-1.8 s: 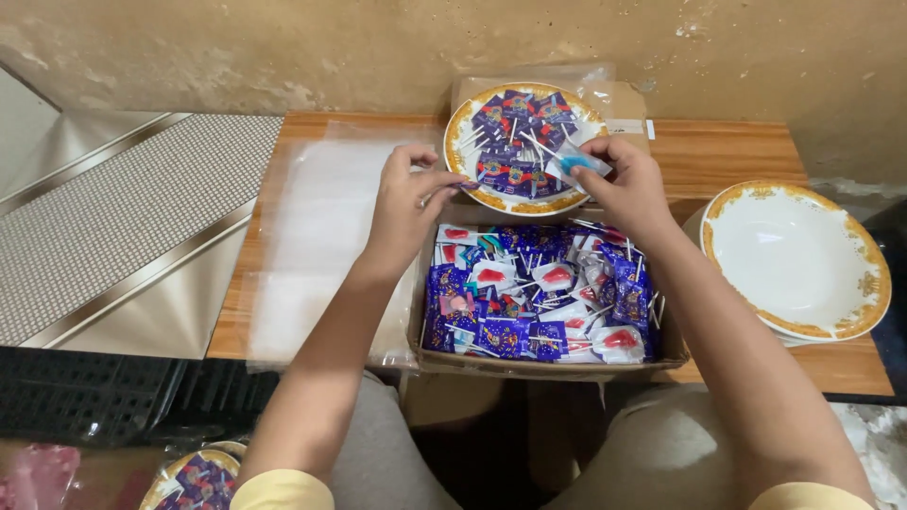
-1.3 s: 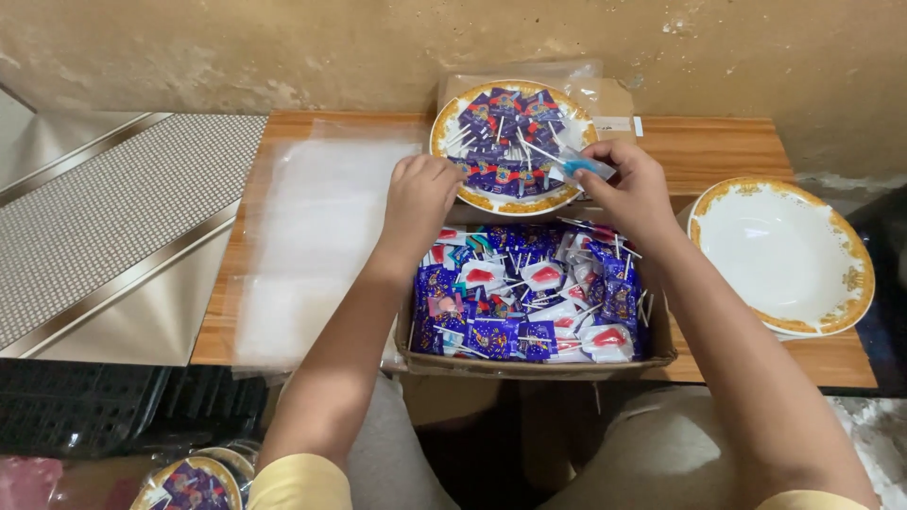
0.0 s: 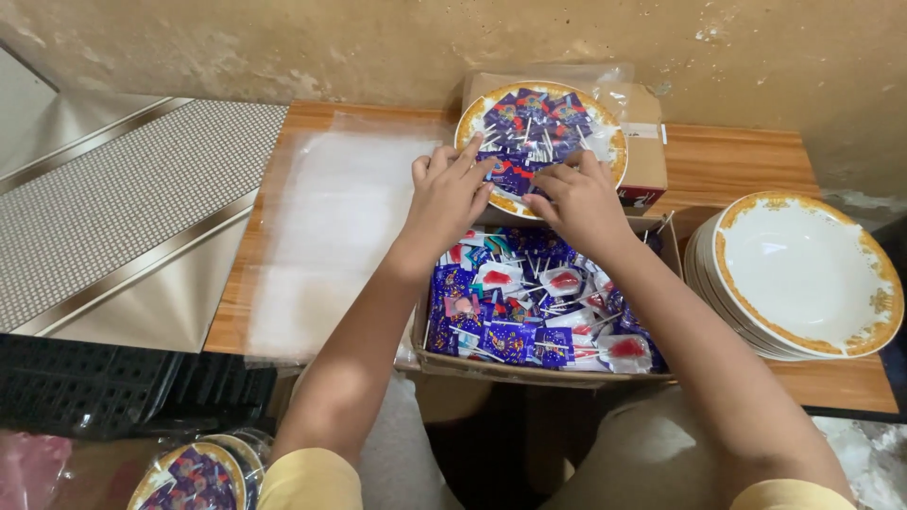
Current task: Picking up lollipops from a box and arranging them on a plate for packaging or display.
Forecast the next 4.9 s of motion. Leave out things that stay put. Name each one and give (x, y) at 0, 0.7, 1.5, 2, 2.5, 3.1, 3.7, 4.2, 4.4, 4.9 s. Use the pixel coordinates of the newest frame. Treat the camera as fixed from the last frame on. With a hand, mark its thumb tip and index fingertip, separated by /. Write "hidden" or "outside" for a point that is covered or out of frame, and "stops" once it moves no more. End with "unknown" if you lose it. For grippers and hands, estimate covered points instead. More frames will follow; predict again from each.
purple wrapped lollipop: hidden hidden (568, 239) (633, 168) (601, 186) (588, 179) (578, 181) stops
purple wrapped lollipop: hidden hidden (497, 274) (489, 234) (496, 233) (501, 230) (501, 226) (508, 213) (520, 195) (540, 179)
left hand: (489, 182)/(495, 163) (494, 225)/(496, 220) (483, 269)/(487, 260) (474, 250)/(488, 246) (491, 233)/(495, 228) (499, 228)/(500, 223) (497, 225)/(500, 219) (505, 210)/(509, 204) (510, 201)/(515, 193) (528, 180)/(535, 177)
right hand: (524, 194)/(534, 183) (516, 263)/(527, 260) (575, 228)/(567, 222) (640, 183)/(639, 157) (605, 200)/(619, 194) (592, 192)/(599, 193) (574, 195)/(588, 189) (575, 196)/(596, 175) (575, 196)/(595, 174) (572, 194)/(594, 166)

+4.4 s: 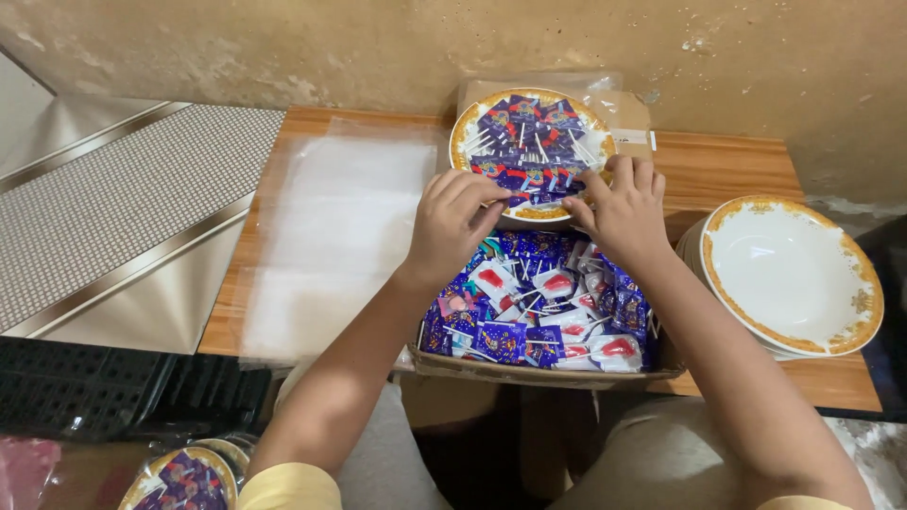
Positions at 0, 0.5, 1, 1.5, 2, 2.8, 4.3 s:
purple wrapped lollipop: (513, 197) (533, 182) (535, 180) (538, 180) hidden hidden hidden
left hand: (503, 203)/(508, 195) (522, 183)/(528, 180) (527, 177)/(533, 174) (532, 182)/(534, 172) (499, 271)/(497, 258) (483, 266)/(477, 253) (494, 356)/(492, 330)
right hand: (567, 200)/(586, 178) (564, 197)/(585, 171) (564, 197)/(585, 168) (563, 199)/(581, 170) (542, 258)/(547, 253) (547, 277)/(550, 268) (514, 345)/(529, 305)

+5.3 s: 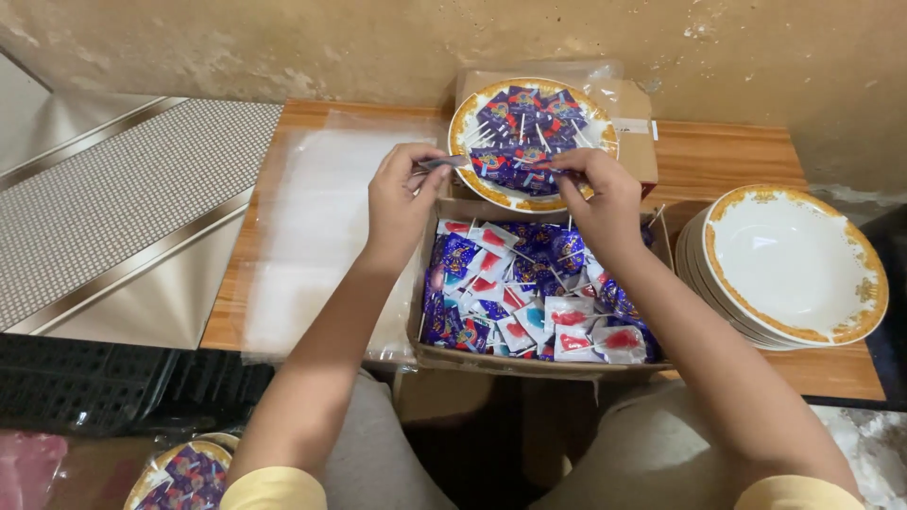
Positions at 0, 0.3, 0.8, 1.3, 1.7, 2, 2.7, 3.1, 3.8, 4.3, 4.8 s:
purple wrapped lollipop: (546, 166) (520, 174) (515, 164) (518, 158) (519, 161) (517, 164) (535, 170) hidden hidden hidden hidden
purple wrapped lollipop: (444, 162) (451, 163) (463, 161) (479, 163) (487, 164) (493, 164) (489, 166) hidden hidden hidden hidden
left hand: (442, 167)/(440, 155) (456, 170)/(454, 161) (467, 163)/(465, 158) (471, 170)/(473, 166) (477, 168)/(481, 167) (486, 169)/(489, 164) (485, 173)/(480, 161) (481, 243)/(477, 234) (474, 296)/(471, 286) (457, 258)/(470, 204) (465, 234)/(476, 230)
right hand: (559, 175)/(554, 166) (536, 183)/(528, 177) (523, 180)/(518, 168) (521, 177)/(522, 145) (519, 181)/(523, 146) (516, 184)/(515, 156) (537, 182)/(546, 174) (517, 263)/(520, 260) (474, 344)/(493, 323) (531, 266)/(521, 251) (524, 289)/(512, 277)

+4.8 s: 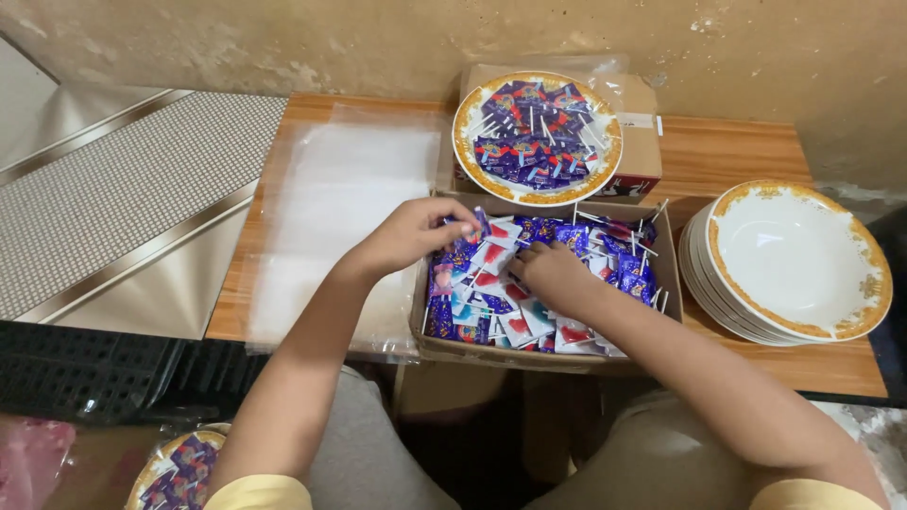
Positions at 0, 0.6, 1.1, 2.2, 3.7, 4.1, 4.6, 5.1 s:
purple wrapped lollipop: (475, 224) (462, 165) (476, 171) (475, 144) (485, 150) hidden hidden hidden
purple wrapped lollipop: hidden (540, 211) (547, 150) (534, 148) (524, 142) hidden hidden hidden
left hand: (468, 225)/(480, 222) (460, 156)/(466, 153) (492, 189)/(489, 153) (453, 145)/(468, 129) (480, 164)/(484, 135) (470, 175)/(478, 148) (473, 288)/(472, 284) (467, 294)/(472, 275)
right hand: (527, 282)/(515, 270) (553, 220)/(534, 205) (556, 155)/(556, 151) (539, 158)/(540, 152) (521, 165)/(520, 148) (575, 173)/(571, 161) (526, 291)/(525, 293) (510, 287)/(514, 275)

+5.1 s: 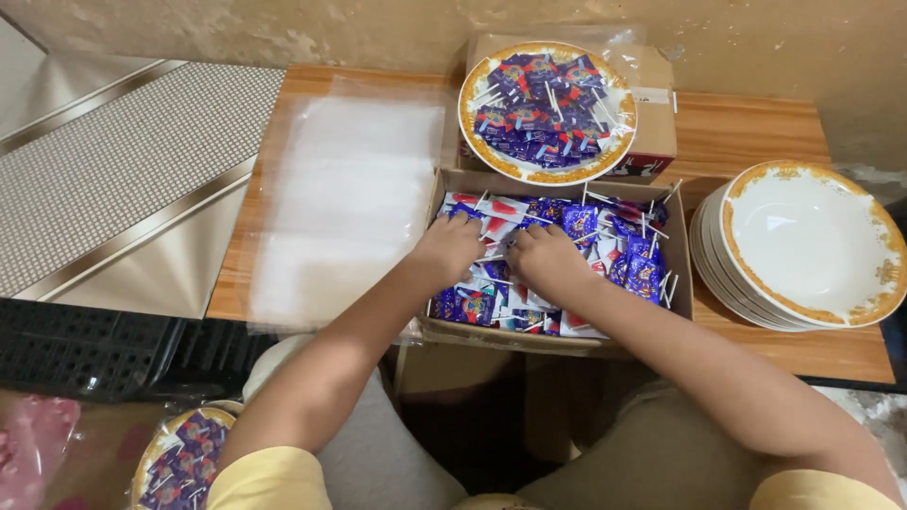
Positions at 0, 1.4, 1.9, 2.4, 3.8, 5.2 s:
blue lollipop in purple and white wrapper: hidden (602, 165) (620, 145) (596, 142) (599, 140) hidden
blue lollipop in purple and white wrapper: hidden (477, 248) (500, 225) (499, 213) (555, 153) hidden
left hand: (469, 277)/(475, 257) (491, 220)/(491, 223) (493, 229)/(505, 198) (488, 223)/(504, 197) (544, 150)/(556, 144) (517, 198)/(518, 196)
right hand: (514, 270)/(517, 258) (602, 173)/(598, 157) (635, 152)/(634, 146) (604, 158)/(599, 153) (593, 157)/(616, 122) (576, 203)/(574, 196)

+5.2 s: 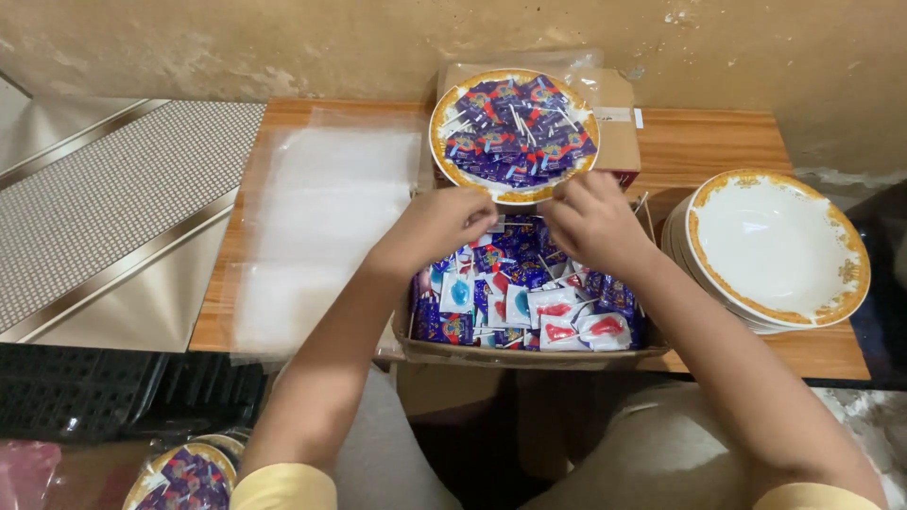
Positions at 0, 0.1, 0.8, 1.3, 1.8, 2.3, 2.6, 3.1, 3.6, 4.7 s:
purple wrapped lollipop: hidden hidden (508, 262) (559, 171) (539, 162) (533, 162) (531, 163) (541, 159) stops
purple wrapped lollipop: hidden hidden hidden (447, 226) (458, 201) (470, 196) (489, 187) (504, 170) (516, 162) (525, 162)
left hand: (489, 219)/(490, 217) (459, 251)/(456, 251) (466, 304)/(473, 285) (447, 215)/(453, 213) (442, 238)/(466, 184) (452, 207)/(473, 192) (472, 186)/(491, 179) (491, 173)/(498, 176) (507, 158)/(510, 162) (529, 173)/(520, 151)
right hand: (547, 221)/(544, 214) (522, 254)/(518, 249) (514, 267)/(505, 257) (570, 180)/(563, 168) (556, 170)/(548, 162) (542, 172)/(543, 159) (546, 169)/(548, 160) (546, 174)/(560, 140) stops

